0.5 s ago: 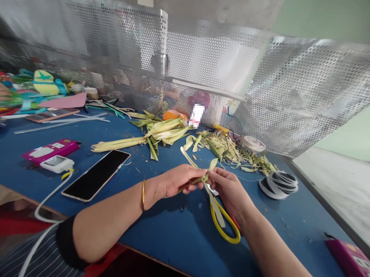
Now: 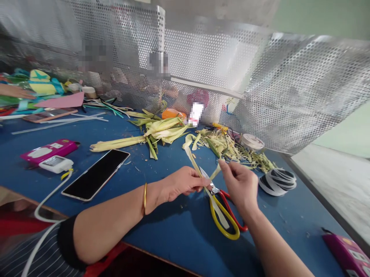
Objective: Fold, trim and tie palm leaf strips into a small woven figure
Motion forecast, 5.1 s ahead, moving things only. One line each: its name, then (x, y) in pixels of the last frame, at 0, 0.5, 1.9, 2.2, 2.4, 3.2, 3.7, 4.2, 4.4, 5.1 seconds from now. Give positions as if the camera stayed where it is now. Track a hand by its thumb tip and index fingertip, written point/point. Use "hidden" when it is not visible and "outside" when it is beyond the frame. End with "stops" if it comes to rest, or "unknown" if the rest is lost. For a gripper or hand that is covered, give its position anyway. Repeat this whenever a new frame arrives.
woven palm leaf strips: (208, 183) (214, 189) (198, 165) (198, 164) (199, 163) (199, 163) (200, 165) (200, 166) (203, 174) (205, 186)
left hand: (216, 183)/(207, 191) (221, 195)/(214, 207) (204, 162)/(205, 165) (206, 165)/(207, 161) (208, 166)/(206, 164) (207, 166)/(206, 165) (205, 166)/(201, 170) (207, 166)/(201, 172) (210, 168)/(204, 180) (214, 191)/(212, 199)
right hand: (217, 162)/(223, 179) (206, 170)/(211, 179) (211, 169)/(212, 173) (204, 177)/(196, 172) (202, 178)/(195, 177) (212, 169)/(208, 168) (206, 172)/(207, 185) (209, 168)/(209, 183) (212, 164)/(211, 175) (205, 172)/(206, 176)

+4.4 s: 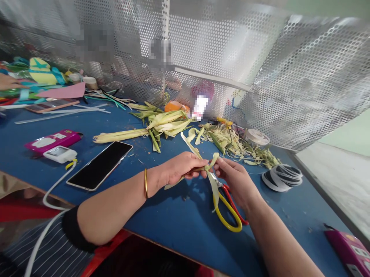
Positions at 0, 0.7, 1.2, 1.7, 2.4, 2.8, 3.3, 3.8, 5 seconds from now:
woven palm leaf strips: (207, 168) (209, 180) (214, 182) (204, 161) (204, 158) (204, 158) (203, 161) (211, 171) (208, 158)
left hand: (215, 162)/(208, 174) (218, 185)/(216, 192) (221, 184)/(216, 192) (214, 162)/(212, 161) (212, 161)/(210, 161) (210, 160)/(208, 159) (207, 160)/(206, 162) (218, 169)/(214, 177) (210, 158)/(211, 158)
right hand: (217, 158)/(215, 169) (209, 166)/(210, 170) (216, 160)/(216, 166) (202, 170)/(204, 180) (205, 168)/(207, 180) (206, 167)/(209, 173) (206, 168)/(211, 184) (213, 161)/(215, 171) (213, 164)/(208, 164)

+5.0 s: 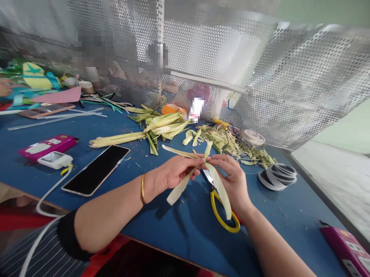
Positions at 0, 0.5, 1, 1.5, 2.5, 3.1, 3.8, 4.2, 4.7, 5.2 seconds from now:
woven palm leaf strips: (205, 160) (207, 162) (200, 158) (201, 155) (201, 162) (203, 168) (194, 166) (193, 162) (200, 165) (205, 167)
left hand: (206, 160)/(207, 159) (206, 163)/(208, 162) (200, 156)/(205, 159) (203, 155)/(208, 156) (207, 159)/(207, 160) (210, 169)/(211, 176) (200, 155)/(203, 165) (196, 153)/(201, 161) (201, 155)/(206, 164) (206, 169)/(210, 167)
right hand: (209, 165)/(205, 166) (206, 166)/(199, 171) (213, 164)/(208, 160) (223, 155)/(215, 157) (204, 167)/(206, 176) (209, 166)/(210, 164) (196, 184)/(192, 185) (192, 185)/(184, 181) (212, 164)/(210, 166) (207, 165)/(207, 168)

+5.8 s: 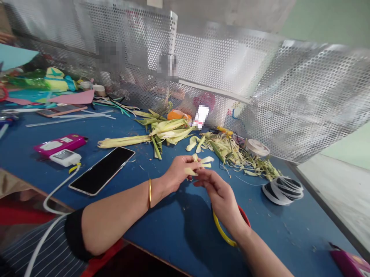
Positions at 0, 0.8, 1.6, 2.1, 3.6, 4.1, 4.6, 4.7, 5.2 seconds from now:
woven palm leaf strips: (197, 164) (201, 173) (210, 175) (204, 170) (208, 170) (208, 176) (214, 189) stops
left hand: (204, 162)/(204, 164) (209, 170)/(205, 172) (215, 183)/(207, 185) (208, 171)/(204, 170) (208, 173)/(202, 170) (208, 182)/(204, 176) (215, 197)/(212, 197) (217, 200)/(211, 204) (219, 198)/(210, 204)
right hand: (203, 180)/(198, 174) (206, 182)/(197, 182) (213, 171)/(223, 186) (217, 168)/(214, 172) (213, 173)/(216, 186) (210, 174)/(212, 171) (215, 171)/(219, 181) (220, 167)/(223, 179) (219, 166)/(218, 176)

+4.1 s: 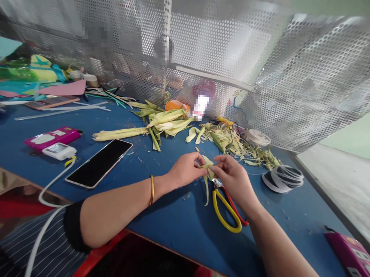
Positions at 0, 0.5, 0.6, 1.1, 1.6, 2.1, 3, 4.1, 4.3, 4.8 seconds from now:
woven palm leaf strips: (208, 167) (214, 180) (215, 182) (214, 180) (208, 172) (206, 168) (203, 157) (204, 157) (205, 158) (210, 165)
left hand: (208, 172)/(204, 167) (215, 187)/(212, 187) (217, 190)/(211, 194) (219, 188)/(209, 194) (219, 174)/(211, 182) (215, 170)/(211, 176) (213, 160)/(208, 162) (211, 160)/(204, 165) (211, 159)/(205, 162) (218, 164)/(206, 173)
right hand: (210, 164)/(212, 162) (215, 162)/(219, 171) (220, 158)/(223, 169) (219, 156)/(218, 166) (219, 158)/(217, 160) (219, 160)/(218, 157) (202, 178)/(197, 180) (211, 166)/(215, 175) (211, 166)/(216, 177) (214, 160)/(215, 167)

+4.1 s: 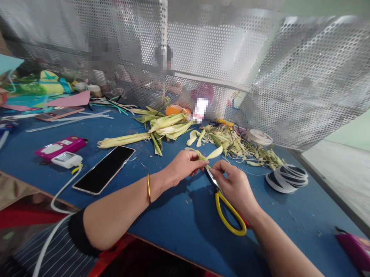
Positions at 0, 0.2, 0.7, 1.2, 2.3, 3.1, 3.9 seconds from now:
woven palm leaf strips: (205, 160) (206, 161) (211, 168) (212, 173) (214, 190) (207, 159) (204, 159)
left hand: (212, 162)/(205, 167) (211, 162)/(206, 164) (219, 166)/(208, 175) (221, 176)/(209, 184) (224, 201)/(204, 202) (217, 165)/(215, 164) (215, 163)/(211, 166)
right hand: (212, 168)/(216, 177) (212, 169)/(217, 179) (215, 163)/(216, 169) (218, 160)/(221, 166) (209, 168)/(213, 174) (205, 170)/(204, 177) (212, 168)/(210, 171)

